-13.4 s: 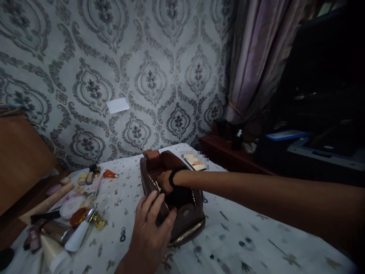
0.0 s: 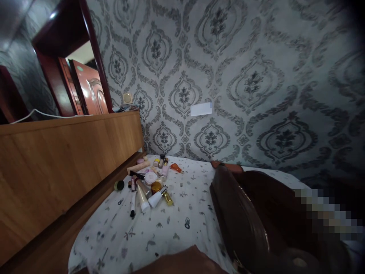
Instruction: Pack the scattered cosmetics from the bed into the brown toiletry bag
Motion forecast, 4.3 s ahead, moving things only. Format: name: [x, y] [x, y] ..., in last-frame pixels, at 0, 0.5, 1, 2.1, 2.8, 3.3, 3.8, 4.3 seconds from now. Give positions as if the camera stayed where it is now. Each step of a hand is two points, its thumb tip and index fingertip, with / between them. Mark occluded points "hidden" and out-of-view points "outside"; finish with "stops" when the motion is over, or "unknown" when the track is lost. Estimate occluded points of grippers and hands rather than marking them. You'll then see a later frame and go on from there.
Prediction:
round pink powder compact: [151, 177] [151, 177] hidden [186, 212] [189, 224] [188, 224] [263, 194] [254, 206]

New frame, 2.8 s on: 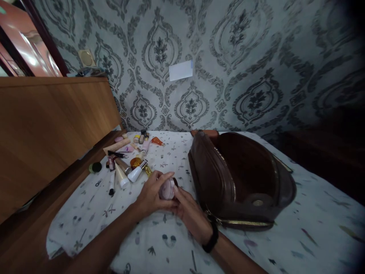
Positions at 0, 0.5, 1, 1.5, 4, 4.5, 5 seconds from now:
round pink powder compact: [167, 190] [166, 191] [241, 149] [226, 162] hidden hidden [234, 187]
left hand: [178, 203]/[173, 174] [172, 208]/[162, 169] [229, 209]/[243, 197] [238, 209]/[251, 198] stops
right hand: [174, 184]/[164, 187] [179, 189]/[170, 177] [253, 141]/[237, 134] [227, 174]/[223, 155] [213, 181]/[216, 180] unknown

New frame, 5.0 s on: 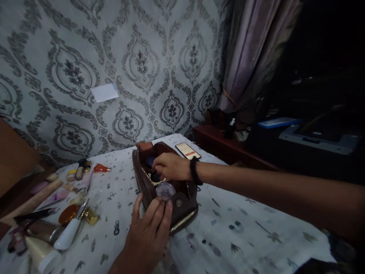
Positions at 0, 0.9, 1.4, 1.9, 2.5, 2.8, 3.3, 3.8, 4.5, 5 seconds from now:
white bottle with silver cap: [71, 229] [71, 229] [71, 229] [71, 229] [71, 229] [71, 229] [71, 229] [71, 229] [88, 216] [87, 222]
small gold bottle: [90, 215] [90, 215] [90, 215] [90, 215] [90, 215] [90, 215] [90, 215] [90, 215] [99, 211] [103, 202]
left hand: [165, 218]/[171, 204] [163, 218]/[170, 211] [133, 230]/[140, 218] [77, 215]/[74, 207] [71, 235]/[74, 225] [69, 227]/[71, 223] [76, 215]/[71, 210] [75, 199]/[78, 196] [95, 220]/[100, 201] [104, 216]/[105, 203]
right hand: [148, 163]/[149, 167] [193, 208]/[179, 215] unknown

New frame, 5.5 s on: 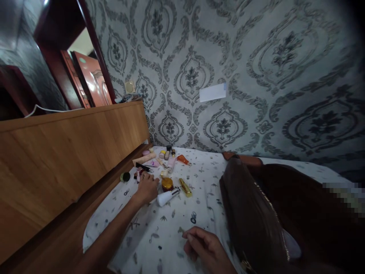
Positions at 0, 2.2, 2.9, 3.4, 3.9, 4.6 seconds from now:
red jar with gold lid: [167, 184] [167, 184] [167, 184] [167, 184] [168, 183] [193, 217]
long beige tube: [144, 159] [144, 159] [146, 158] [142, 161] [139, 166] [139, 166]

